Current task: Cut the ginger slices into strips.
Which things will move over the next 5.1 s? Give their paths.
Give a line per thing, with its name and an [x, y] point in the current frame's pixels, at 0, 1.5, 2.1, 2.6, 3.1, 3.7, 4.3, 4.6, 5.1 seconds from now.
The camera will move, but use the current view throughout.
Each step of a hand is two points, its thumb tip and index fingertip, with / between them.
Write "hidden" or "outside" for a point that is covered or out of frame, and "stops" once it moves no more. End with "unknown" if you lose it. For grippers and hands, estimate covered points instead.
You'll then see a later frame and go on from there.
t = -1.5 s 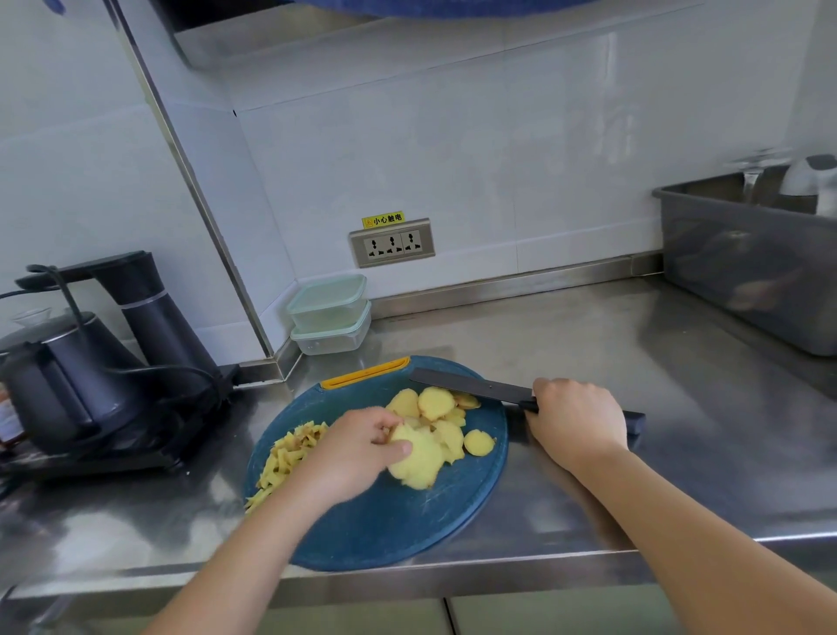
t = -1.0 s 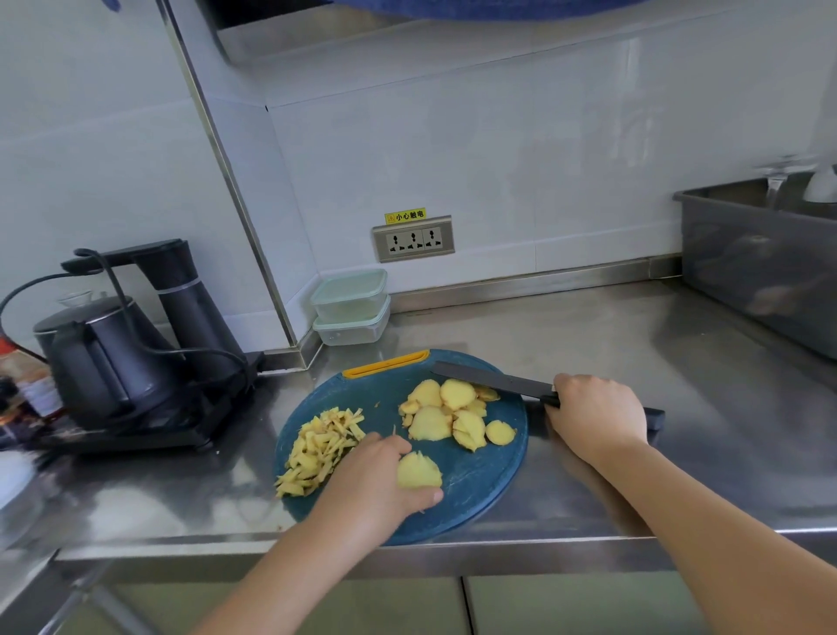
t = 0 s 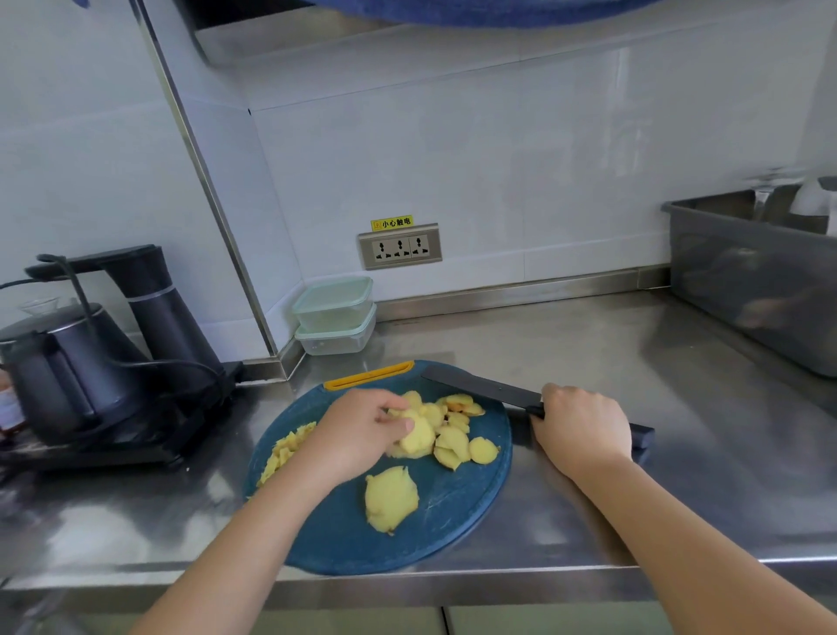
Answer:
black kitchen knife: [531, 399] [461, 521] [445, 527] [448, 519] [468, 529] [441, 528] [455, 522] [453, 528] [454, 531]
stack of large ginger slices: [391, 498] [383, 516] [387, 513] stops
small round ginger slice: [415, 433] [381, 509] stops
left hand: [414, 412]/[418, 399] [401, 532]/[392, 481] [399, 532]/[397, 495] [396, 533]/[392, 508] [396, 528]/[393, 487] [392, 532]/[390, 508] [393, 533]/[386, 509] [393, 535]/[387, 498] [397, 532]/[387, 498]
right hand: [542, 402]/[551, 407] [456, 513]/[513, 563] [432, 511]/[485, 559] [470, 518]/[432, 463] [450, 484]/[488, 549] [428, 513]/[480, 569] [442, 496]/[462, 495] [442, 496]/[468, 553] [435, 497]/[477, 548]

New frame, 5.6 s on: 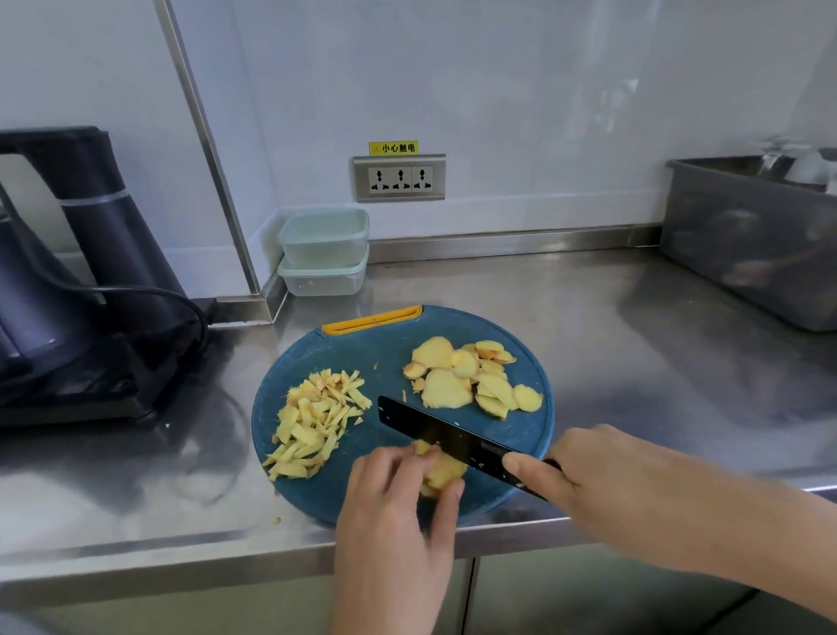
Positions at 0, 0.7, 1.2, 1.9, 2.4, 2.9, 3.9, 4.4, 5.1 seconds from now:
black kitchen knife: [523, 471] [534, 475] [543, 483] [500, 463] [532, 481] [535, 478] [522, 464] [526, 463] [539, 473]
left hand: [459, 492]/[442, 461] [462, 485]/[437, 468] [459, 485]/[437, 473] [456, 484]/[435, 472] [462, 483]/[435, 470] [457, 482]/[433, 467] [467, 478]/[436, 460] [473, 481]/[438, 455] [465, 481]/[432, 452]
right hand: [500, 460]/[563, 506] [507, 449]/[565, 501] [511, 454]/[562, 508] [516, 455]/[487, 400] [494, 462]/[569, 508] [517, 446]/[544, 486] [518, 452]/[501, 422] [506, 452]/[566, 501] [501, 463]/[513, 508]

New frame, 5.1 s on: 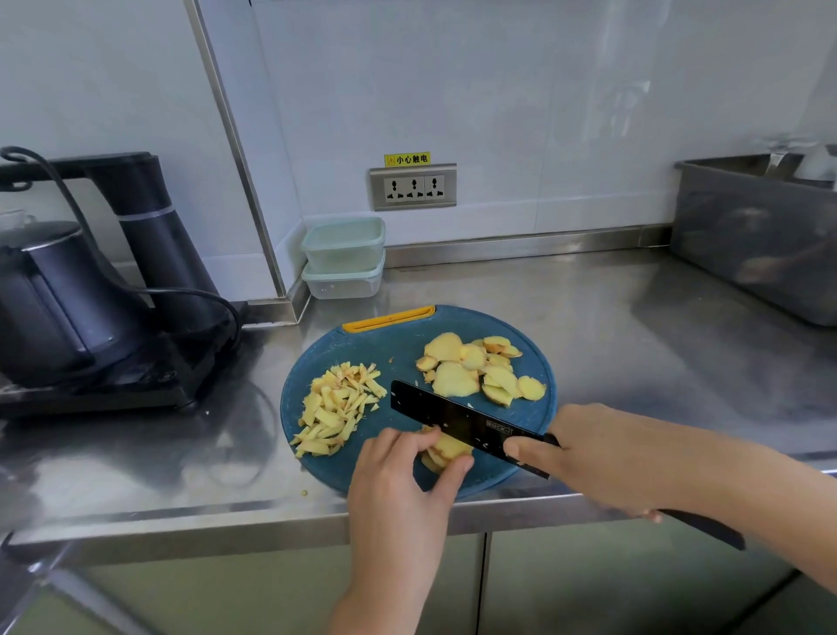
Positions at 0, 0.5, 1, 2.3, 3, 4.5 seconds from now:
black kitchen knife: [539, 452] [520, 446] [518, 447] [542, 463] [515, 457] [542, 469]
left hand: [472, 460]/[442, 436] [471, 462]/[445, 441] [473, 464]/[443, 454] [475, 463]/[448, 455] [473, 470]/[446, 449] [459, 468]/[448, 446]
right hand: [504, 444]/[514, 483] [495, 439]/[514, 468] [488, 442]/[528, 479] [515, 456]/[523, 461] [491, 444]/[525, 479] [508, 427]/[555, 479]

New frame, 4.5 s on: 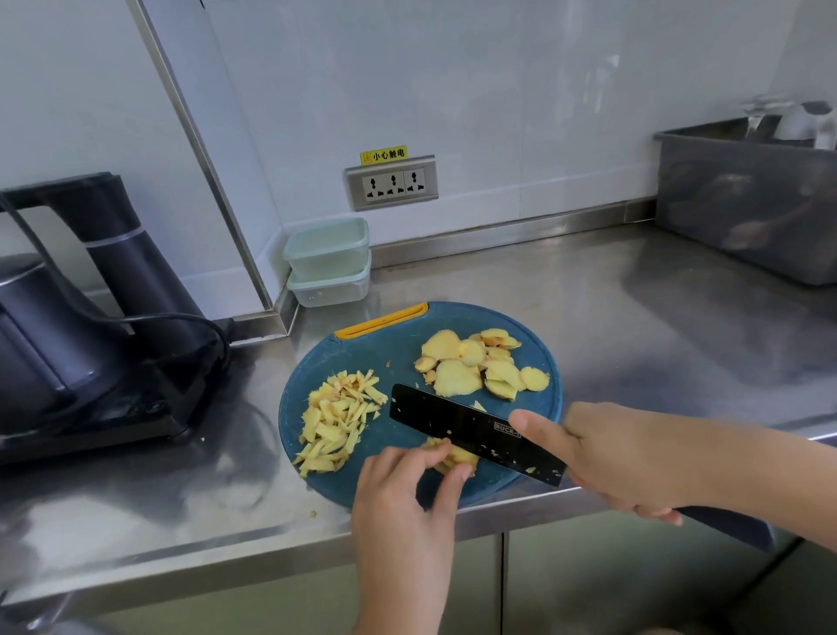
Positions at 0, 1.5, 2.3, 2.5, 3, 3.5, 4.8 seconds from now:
black kitchen knife: [556, 463] [545, 459] [553, 460] [552, 457] [532, 463] [493, 448] [577, 481]
right hand: [517, 423]/[570, 472] [511, 415]/[585, 478] [504, 415]/[585, 482] [501, 416]/[577, 479] [513, 403]/[509, 444] [469, 406]/[506, 437] [527, 429]/[613, 499]

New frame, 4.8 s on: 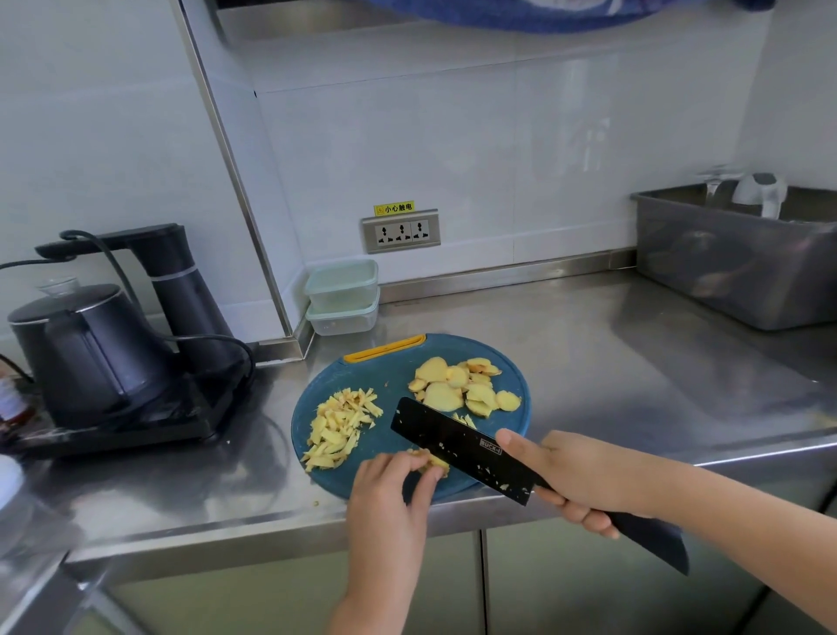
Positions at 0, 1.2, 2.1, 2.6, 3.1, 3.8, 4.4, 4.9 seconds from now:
black kitchen knife: [526, 478] [516, 471] [486, 467] [502, 450] [496, 469] [496, 467] [496, 475] [498, 477]
right hand: [490, 435]/[553, 493] [470, 435]/[536, 490] [453, 427]/[506, 481] [480, 416]/[524, 480] [476, 433]/[507, 489] [468, 426]/[522, 489] [468, 433]/[507, 487] [460, 440]/[508, 501]

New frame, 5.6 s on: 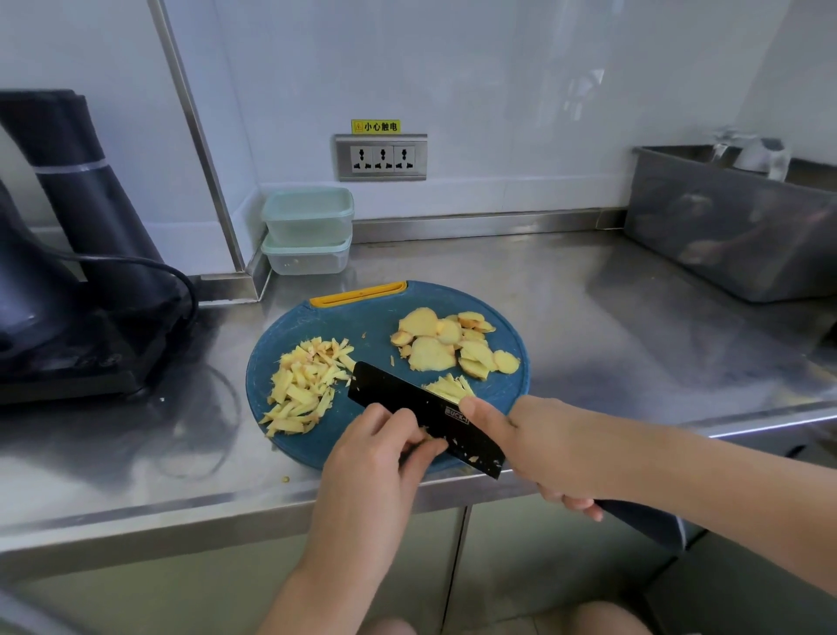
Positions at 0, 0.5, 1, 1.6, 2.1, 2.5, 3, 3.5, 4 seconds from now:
black kitchen knife: [504, 452] [541, 466] [556, 471] [572, 472] [585, 443] [606, 427] [580, 400] [567, 388] [560, 390]
stack of large ginger slices: [442, 406] [451, 393] [445, 407] [429, 423] [445, 412] [460, 403] [455, 409] stops
left hand: [441, 446]/[420, 455] [437, 446]/[425, 452] [445, 446]/[433, 438] [397, 412]/[380, 397] [441, 432]/[453, 418] [435, 428]/[466, 402] [397, 416]/[407, 383] [379, 414]/[394, 405] [389, 426]/[395, 421]
right hand: [461, 401]/[526, 470] [503, 424]/[537, 456] [512, 413]/[563, 475] [527, 415]/[607, 498] [542, 386]/[621, 472] [563, 369]/[638, 460] [554, 366]/[595, 427] [519, 398]/[593, 406] [522, 398]/[589, 406]

